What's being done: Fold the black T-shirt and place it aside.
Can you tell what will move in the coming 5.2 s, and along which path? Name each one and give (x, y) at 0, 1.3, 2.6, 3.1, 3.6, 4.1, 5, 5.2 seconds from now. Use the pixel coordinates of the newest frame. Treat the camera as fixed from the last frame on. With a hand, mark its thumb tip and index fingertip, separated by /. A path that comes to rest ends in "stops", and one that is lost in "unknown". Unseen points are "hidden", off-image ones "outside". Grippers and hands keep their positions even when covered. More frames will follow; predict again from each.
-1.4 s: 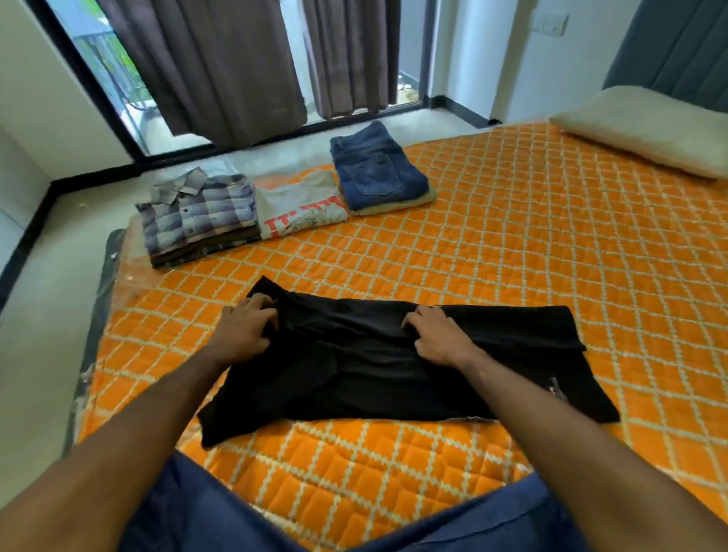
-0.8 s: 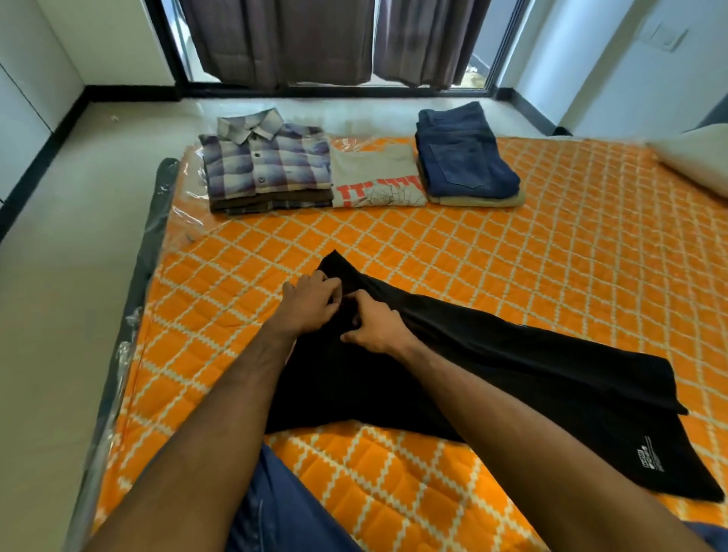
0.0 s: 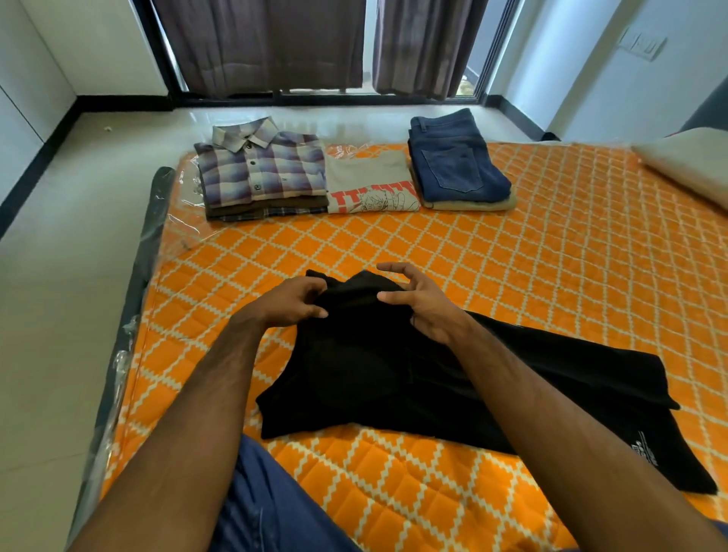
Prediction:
black Deadpool T-shirt: (438, 381) (450, 387) (461, 370) (469, 375) (405, 366) (386, 361) (409, 367) (405, 367)
left hand: (325, 313)/(315, 307) (337, 282)/(329, 280) (582, 407)/(572, 371) (670, 379)/(621, 360) (477, 329)/(483, 339) (443, 354)/(436, 318) (432, 370)/(417, 339) (426, 376)/(426, 336)
right hand: (379, 301)/(377, 271) (397, 318)/(396, 295) (648, 384)/(649, 395) (660, 357)/(645, 365) (463, 333)/(457, 339) (528, 356)/(542, 366) (486, 412)/(488, 365) (480, 433)/(463, 385)

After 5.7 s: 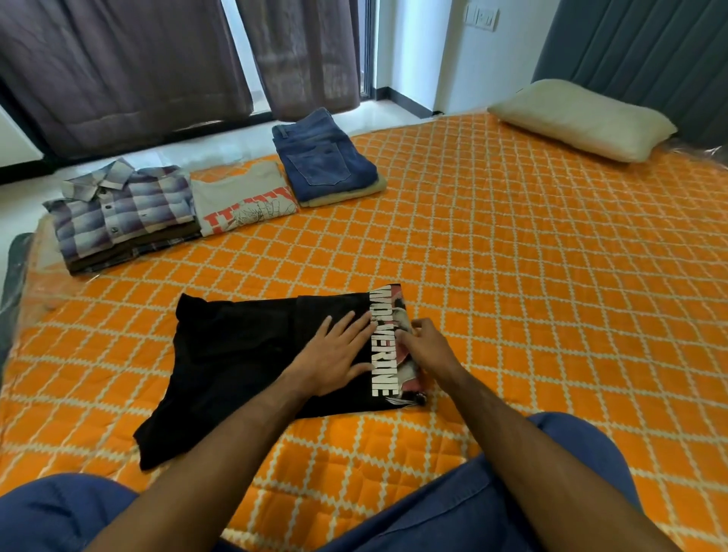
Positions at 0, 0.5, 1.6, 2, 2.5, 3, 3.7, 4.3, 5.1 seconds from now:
black Deadpool T-shirt: (282, 355) (256, 358) (220, 376) (221, 376) (309, 230) (332, 340) (324, 333) (240, 172) (229, 171)
left hand: (373, 362)/(373, 321) (318, 297)/(339, 290) (235, 325)/(281, 294) (258, 310)/(284, 307) (270, 245)/(279, 233) (273, 334)/(263, 333) (280, 310)/(292, 324) (203, 163)/(196, 162) (232, 186)/(223, 187)
right hand: (395, 331)/(408, 329) (340, 301)/(335, 290) (266, 360)/(274, 367) (258, 367)/(273, 354) (355, 243)/(338, 223) (399, 330)/(404, 321) (369, 311)/(366, 314) (278, 164)/(273, 151) (237, 195)/(250, 181)

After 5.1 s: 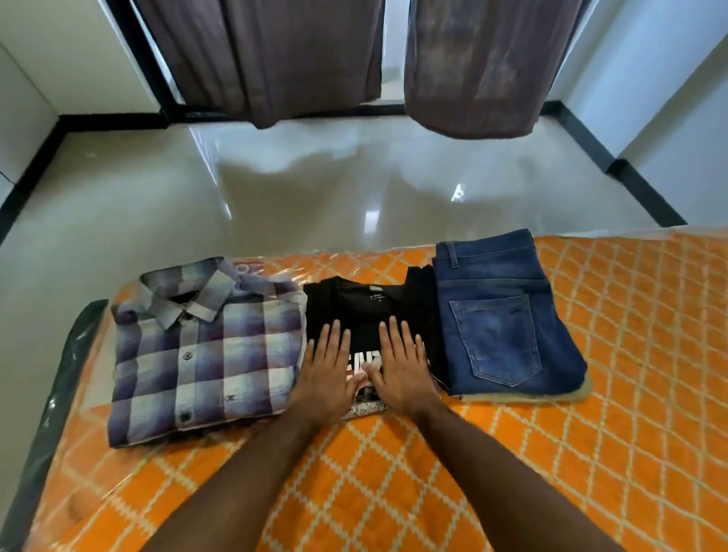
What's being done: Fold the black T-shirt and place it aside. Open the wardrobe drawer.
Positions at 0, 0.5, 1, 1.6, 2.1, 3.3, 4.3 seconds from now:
left hand: (364, 366)/(345, 327) (359, 365)/(344, 333) (363, 366)/(347, 331) (179, 410)/(187, 335) unknown
right hand: (364, 360)/(384, 322) (365, 353)/(383, 320) (365, 357)/(383, 322) (237, 404)/(305, 322) unknown

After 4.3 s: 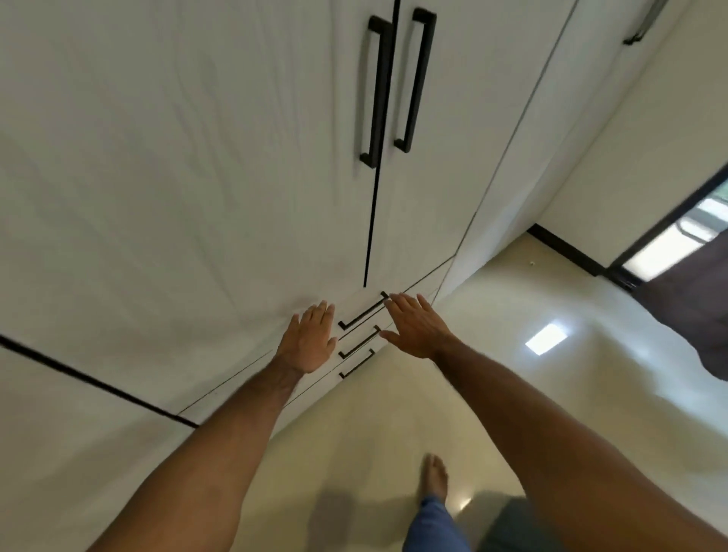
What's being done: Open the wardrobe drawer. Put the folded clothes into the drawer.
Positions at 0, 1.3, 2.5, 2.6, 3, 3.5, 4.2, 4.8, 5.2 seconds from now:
white wardrobe drawer: (362, 310) (360, 327) (389, 398) (389, 402) (372, 362) stops
left hand: (335, 336)/(329, 303) (371, 348)/(368, 317) (451, 426)/(446, 423) (460, 436)/(451, 430) (482, 462)/(443, 445) (493, 468)/(458, 427) outside/(631, 524) outside outside
right hand: (380, 330)/(386, 297) (408, 339)/(388, 321) (482, 400)/(469, 371) (491, 408)/(476, 379) (515, 429)/(497, 398) (506, 432)/(500, 398) outside outside outside

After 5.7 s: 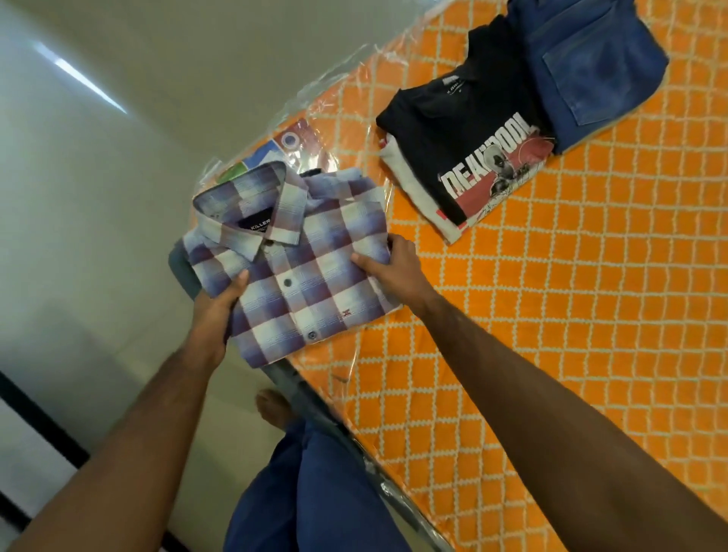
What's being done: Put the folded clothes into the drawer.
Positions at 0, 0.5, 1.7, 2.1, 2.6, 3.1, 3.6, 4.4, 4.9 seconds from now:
black Deadpool T-shirt: (472, 137) (472, 137) (472, 137) (472, 137) (472, 137) (472, 137) (472, 137) (473, 134) (444, 203)
stack of folded shirts with plaid top: (296, 267) (308, 286) outside outside outside outside stops
grey T-shirt with red print: (415, 193) (415, 193) (415, 193) (415, 193) (415, 193) (415, 193) (415, 193) (414, 197) (357, 172)
left hand: (249, 272)/(246, 262) (232, 298)/(232, 292) outside outside outside outside (45, 495)/(21, 451) (408, 216)/(392, 208) (399, 219)/(370, 207)
right hand: (352, 256)/(377, 238) (343, 273)/(346, 268) outside outside outside outside (124, 397)/(88, 322) (482, 181)/(476, 195) (430, 277)/(420, 280)

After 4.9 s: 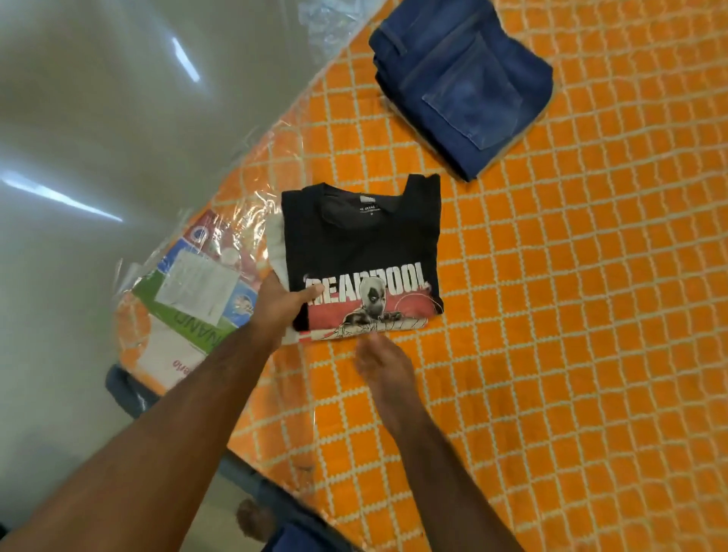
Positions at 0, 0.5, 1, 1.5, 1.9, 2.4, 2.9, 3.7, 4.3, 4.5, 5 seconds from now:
black Deadpool T-shirt: (362, 259) (340, 329) outside hidden hidden outside outside outside hidden hidden hidden
grey T-shirt with red print: (276, 245) (248, 311) outside hidden hidden outside outside outside hidden hidden hidden
left hand: (323, 284)/(295, 277) (295, 360)/(285, 343) (35, 537)/(53, 495) unknown
right hand: (367, 337)/(363, 340) (383, 300)/(377, 307) (206, 402)/(198, 415) unknown

